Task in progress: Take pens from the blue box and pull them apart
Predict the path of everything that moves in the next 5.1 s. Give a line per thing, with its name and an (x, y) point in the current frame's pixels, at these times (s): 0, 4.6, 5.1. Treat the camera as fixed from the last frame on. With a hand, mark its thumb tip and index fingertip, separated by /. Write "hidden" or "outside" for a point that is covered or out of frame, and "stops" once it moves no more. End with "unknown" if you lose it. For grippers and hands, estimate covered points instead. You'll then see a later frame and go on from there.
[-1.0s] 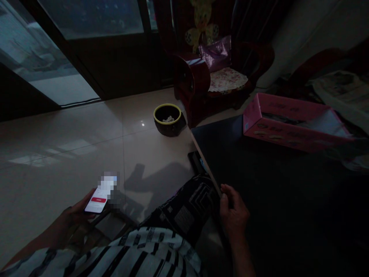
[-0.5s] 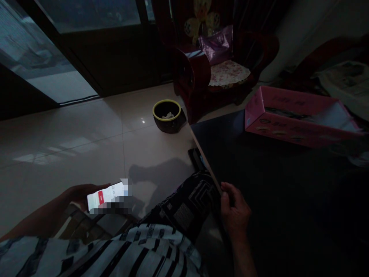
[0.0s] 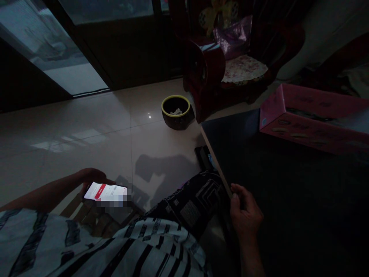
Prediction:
right hand: (236, 195)/(235, 186) (257, 220)/(253, 209) outside

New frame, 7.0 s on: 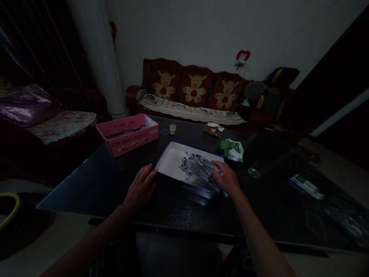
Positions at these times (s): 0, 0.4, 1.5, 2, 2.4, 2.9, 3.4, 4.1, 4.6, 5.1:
blue box with white interior: (193, 169) (195, 168) (195, 169) (197, 167) (199, 164) (201, 160) (204, 152) (203, 147) stops
gray pen: hidden hidden hidden (169, 180) (167, 172) (169, 165) (170, 158) stops
left hand: (153, 183)/(157, 172) (169, 179)/(170, 173) (167, 186)/(170, 184) (166, 179)/(167, 177) (161, 161)/(162, 164) (162, 154)/(161, 157) (162, 148)/(162, 150) (163, 150)/(163, 153) stops
right hand: (213, 172)/(212, 164) (190, 171)/(189, 169) (168, 188)/(168, 196) (170, 182)/(169, 187) (170, 173)/(166, 170) (189, 170)/(188, 164) (187, 156)/(187, 154) (171, 159)/(167, 159) (172, 158)/(169, 160) (172, 158)/(171, 157)

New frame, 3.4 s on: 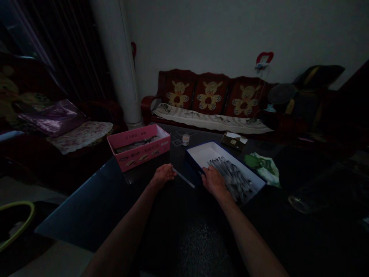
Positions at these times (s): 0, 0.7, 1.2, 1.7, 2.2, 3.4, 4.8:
gray pen: (182, 177) (178, 178) (181, 176) (180, 175) (183, 171) (184, 170) (170, 174)
left hand: (172, 164)/(172, 167) (174, 167)/(174, 170) (175, 169)/(176, 169) (172, 168)/(173, 168) (174, 170)/(173, 173) (174, 168)/(174, 168) (180, 175)/(181, 174)
right hand: (203, 175)/(202, 173) (183, 180)/(178, 178) (185, 179)/(181, 180) (184, 178)/(183, 176) (192, 167)/(190, 171) (193, 169)/(191, 171) (183, 170)/(183, 175)

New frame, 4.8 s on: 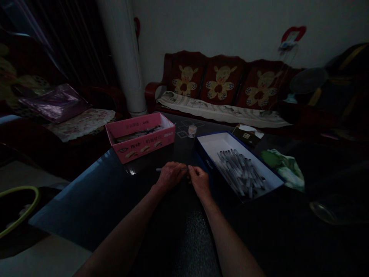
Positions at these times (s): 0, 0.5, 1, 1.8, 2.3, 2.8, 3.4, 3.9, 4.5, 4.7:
gray pen: (174, 169) (177, 167) (183, 165) (176, 168) (175, 169) (174, 169) (176, 169) (180, 166) stops
left hand: (184, 171)/(185, 169) (185, 170)/(186, 167) (177, 164)/(174, 162) (184, 170)/(184, 168) (181, 170)/(181, 170) (182, 170)/(182, 169) (183, 170)/(183, 168) (188, 168)/(188, 166) stops
right hand: (189, 166)/(188, 171) (193, 164)/(192, 172) (198, 162)/(195, 169) (192, 164)/(191, 171) (191, 167)/(190, 165) (189, 169)/(188, 167) (191, 166)/(189, 169) (194, 166)/(193, 166) stops

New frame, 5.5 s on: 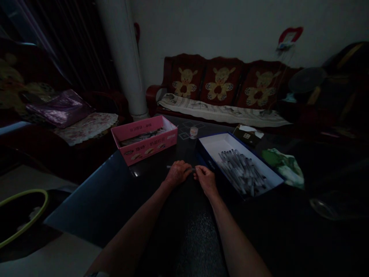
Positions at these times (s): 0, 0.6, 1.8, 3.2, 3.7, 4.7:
gray pen: (182, 168) (182, 167) (183, 169) (173, 162) (178, 166) (186, 171)
left hand: (191, 170)/(191, 169) (190, 169)/(191, 168) (191, 170)/(192, 169) (182, 165)/(186, 160) (185, 165)/(190, 163) (192, 171)/(193, 171)
right hand: (196, 167)/(195, 168) (197, 169)/(195, 167) (200, 174)/(198, 171) (207, 171)/(206, 172) (207, 171)/(206, 166) (200, 169)/(198, 172)

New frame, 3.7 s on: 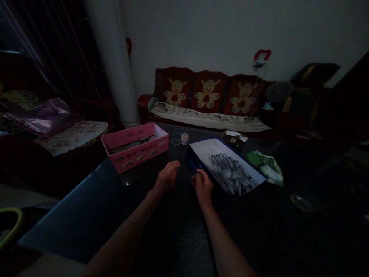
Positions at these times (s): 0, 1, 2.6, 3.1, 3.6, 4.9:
gray pen: (170, 170) (177, 176) (182, 181) (177, 181) (172, 173) (174, 178)
pen cap: (195, 175) hidden hidden hidden hidden (189, 182)
left hand: (176, 169)/(181, 166) (183, 175)/(184, 175) (188, 181)/(188, 177) (182, 179)/(181, 184) (176, 174)/(177, 170) (173, 170)/(174, 168)
right hand: (198, 174)/(197, 170) (191, 172)/(189, 175) (193, 172)/(190, 174) (197, 172)/(193, 172) (187, 180)/(188, 174) (225, 173)/(225, 172)

